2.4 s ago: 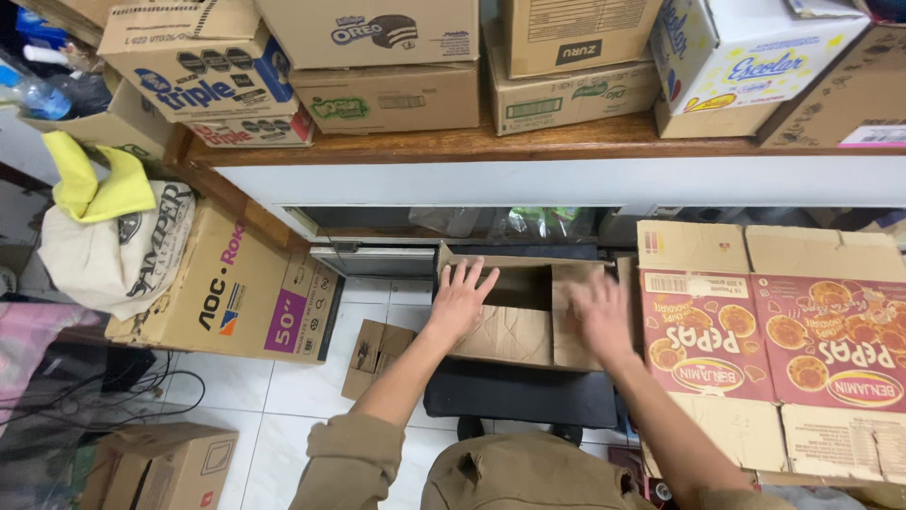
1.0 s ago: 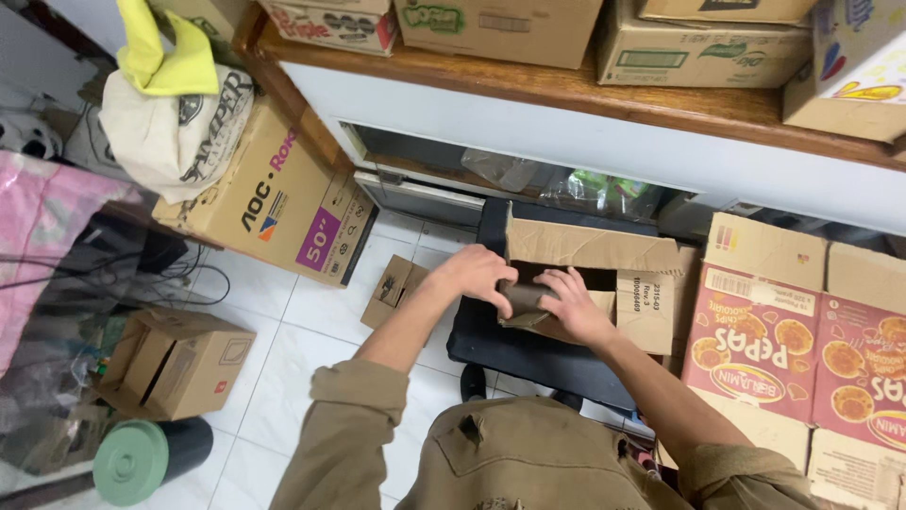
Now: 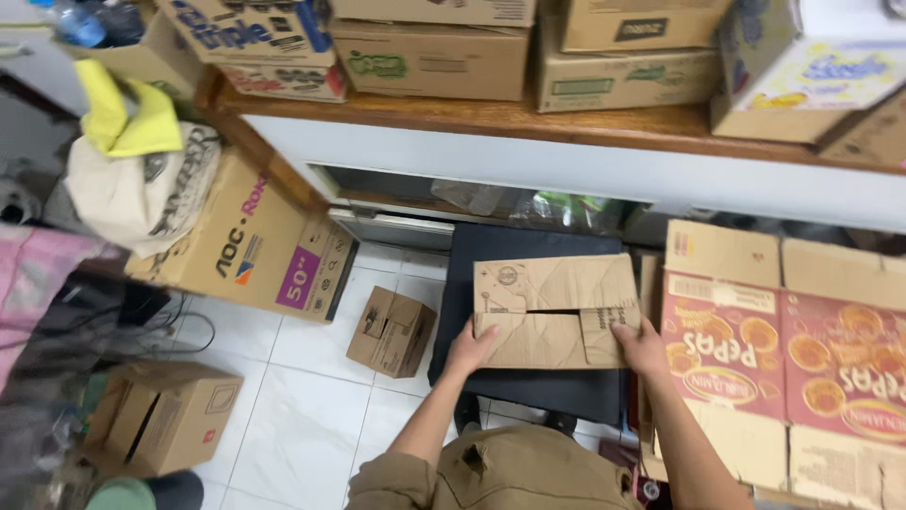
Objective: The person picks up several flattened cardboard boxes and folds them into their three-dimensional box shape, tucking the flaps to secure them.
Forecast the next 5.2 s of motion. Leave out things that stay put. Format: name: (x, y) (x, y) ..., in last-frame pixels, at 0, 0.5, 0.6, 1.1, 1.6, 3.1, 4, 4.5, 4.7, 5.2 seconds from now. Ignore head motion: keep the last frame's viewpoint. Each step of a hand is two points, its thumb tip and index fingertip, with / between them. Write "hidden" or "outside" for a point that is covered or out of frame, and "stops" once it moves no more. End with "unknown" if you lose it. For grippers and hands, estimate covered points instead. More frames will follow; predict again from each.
small plain brown cardboard box: (555, 312) (471, 315) (424, 326) (303, 432) (349, 415) (386, 366) stops
red Benjamin Pepas cardboard box: (786, 361) (786, 361) (786, 361) (786, 361) (786, 361) (786, 361) (778, 370) (757, 289) (688, 249) (590, 236)
left hand: (505, 325)/(477, 314) (421, 364)/(409, 362) (382, 387)/(373, 382) (301, 497)/(298, 506) (351, 456)/(348, 466) (491, 328)/(495, 326) (671, 328)/(652, 323) (538, 279)/(536, 264) (471, 263)/(478, 248) (386, 235)/(413, 241)
right hand: (607, 325)/(629, 312) (538, 302)/(537, 281) (491, 303)/(488, 276) (344, 395)/(337, 377) (377, 392)/(389, 369) (579, 361)/(576, 367) outside outside (858, 377)/(849, 360) (767, 319)/(730, 319)

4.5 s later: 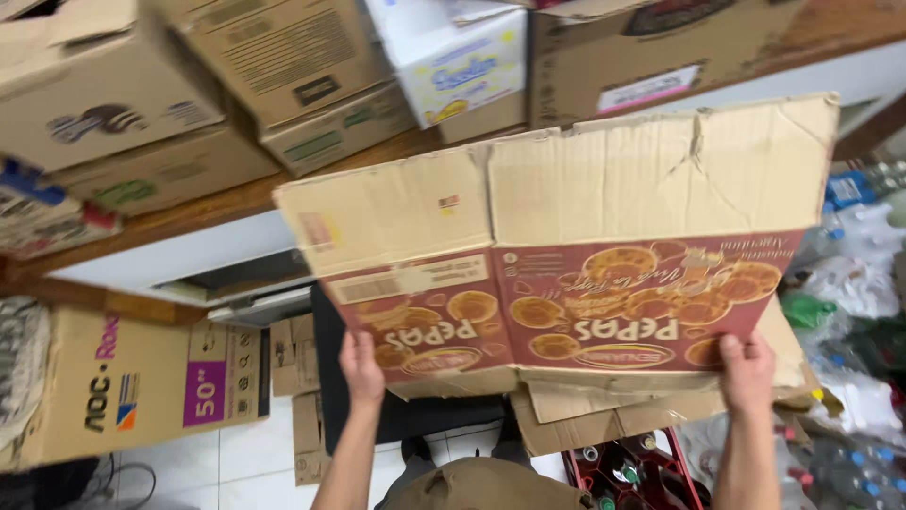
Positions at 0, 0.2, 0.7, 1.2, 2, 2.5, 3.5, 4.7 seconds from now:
red Benjamin Pepas cardboard box: (559, 262) (478, 257) (396, 279) (393, 314) (375, 321) (368, 330) (321, 359) (316, 345)
left hand: (364, 333)/(365, 318) (285, 350)/(295, 330) (197, 356)/(232, 348) (209, 365)/(221, 340) (215, 390)/(234, 371) (201, 398)/(206, 363) (188, 480)/(199, 418) (268, 249)/(274, 254)
right hand: (725, 334)/(723, 322) (646, 311)/(641, 296) (578, 284)/(557, 293) (557, 288)/(544, 298) (523, 289)/(518, 264) (496, 282)/(473, 263) (431, 295)/(455, 252) (399, 380)/(386, 335)

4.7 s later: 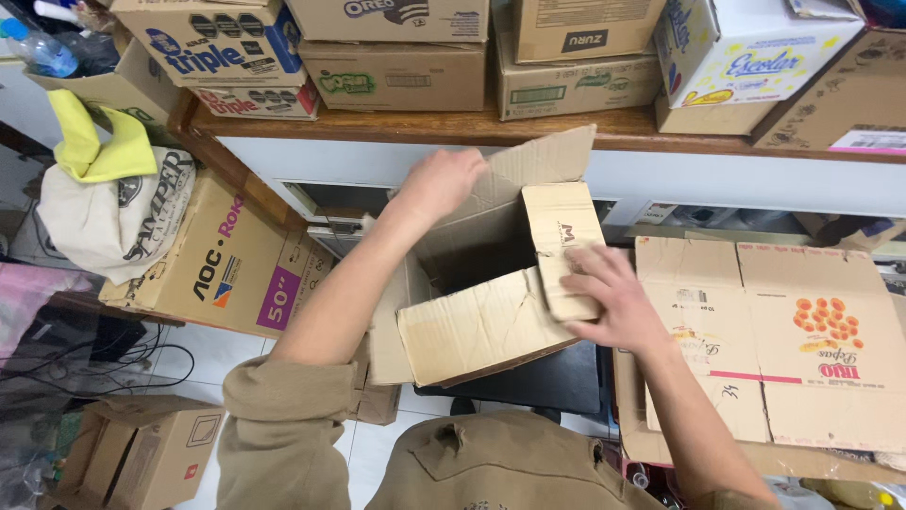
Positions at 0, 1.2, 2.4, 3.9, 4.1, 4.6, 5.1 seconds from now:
red Benjamin Pepas cardboard box: (484, 269) (495, 273) (514, 261) (529, 259) (525, 266) (521, 290) (504, 296)
left hand: (483, 166)/(474, 174) (407, 327)/(405, 277) (479, 257)/(474, 230) (440, 334)/(435, 294) (440, 337)/(427, 291) (445, 372)/(503, 329) (464, 364)/(432, 332)
right hand: (557, 326)/(559, 281) (531, 274)/(545, 245) (495, 330)/(485, 263) (621, 299)/(595, 293) (609, 305)/(590, 297) (585, 317)/(603, 269) (554, 337)/(530, 327)

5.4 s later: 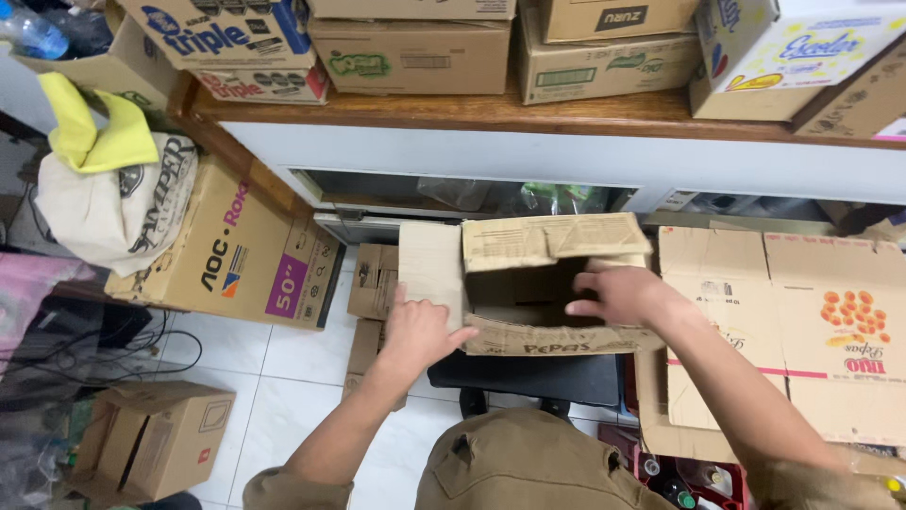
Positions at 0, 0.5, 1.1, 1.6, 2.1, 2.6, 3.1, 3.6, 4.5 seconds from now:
red Benjamin Pepas cardboard box: (538, 288) (560, 278) (541, 267) (552, 286) (555, 289) (559, 288) (565, 279) (551, 280) (546, 283)
left hand: (482, 335)/(439, 322) (524, 311)/(494, 260) (507, 267)/(491, 198) (450, 263)/(419, 219) (454, 302)/(471, 254) (501, 319)/(492, 288) (517, 341)/(517, 275) (517, 327)/(526, 268) (485, 281)/(458, 245)
right hand: (565, 309)/(579, 296) (645, 318)/(658, 291) (579, 345)/(582, 310) (593, 261)/(592, 239) (481, 340)/(502, 301) (502, 350)/(510, 336) (624, 278)/(651, 242) (623, 275)/(622, 258) (628, 251)/(636, 237)

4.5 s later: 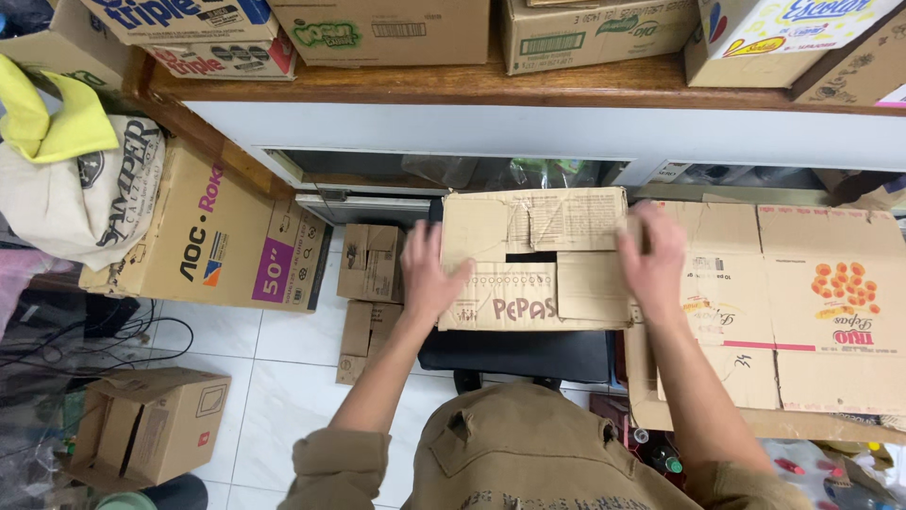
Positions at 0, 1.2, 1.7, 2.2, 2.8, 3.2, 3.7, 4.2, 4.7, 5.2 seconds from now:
red Benjamin Pepas cardboard box: (535, 262) (550, 281) (518, 261) (374, 340) (296, 356) (293, 349) (283, 356) (301, 355) (323, 337) (325, 330)
left hand: (472, 262)/(443, 226) (413, 286)/(435, 267) (401, 326)/(401, 302) (308, 457)/(310, 421) (295, 425)/(279, 421) (291, 406)/(290, 403) (279, 405)/(273, 408) (304, 396)/(292, 402) (338, 382)/(329, 388) (389, 396)/(382, 396)
right hand: (619, 227)/(627, 212) (692, 279)/(662, 261) (625, 245)/(607, 236) (435, 254)/(420, 254) (315, 329)/(308, 307) (300, 329)/(298, 309) (301, 326)/(293, 310) (319, 319)/(314, 306) (352, 314)/(341, 302) (396, 394)/(400, 392)

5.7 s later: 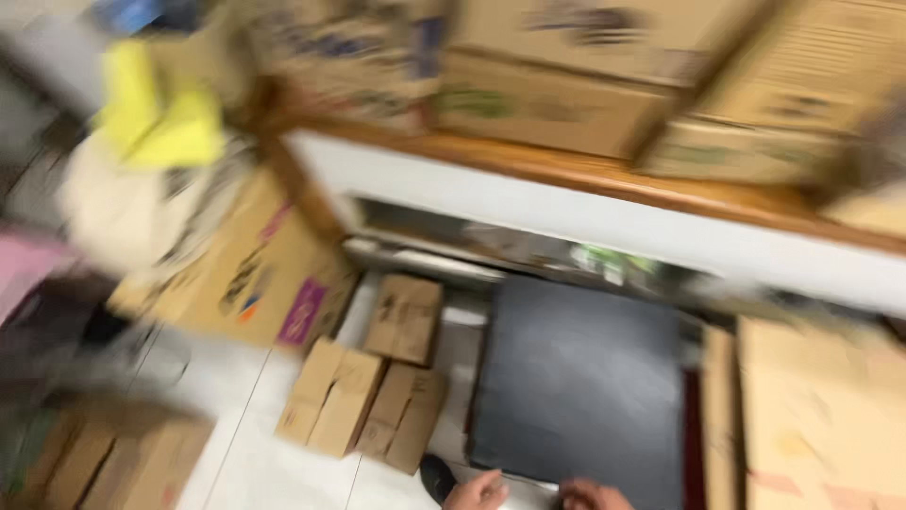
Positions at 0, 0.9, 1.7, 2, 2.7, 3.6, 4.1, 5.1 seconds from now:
tan Trio Pepas cardboard box: (828, 418) outside outside (869, 493) (669, 427) (679, 418) (689, 450) (730, 491)
left hand: (506, 488)/(500, 471) (744, 464)/(692, 431) (683, 476)/(683, 468) (565, 429)/(569, 410) (503, 401)/(472, 348) (513, 395)/(483, 357) (432, 374)/(485, 374) (659, 440)/(647, 438)
right hand: (583, 504)/(572, 492) outside outside outside (848, 494)/(814, 494) (833, 491)/(819, 504) (853, 478)/(840, 447) (832, 438)/(893, 409)

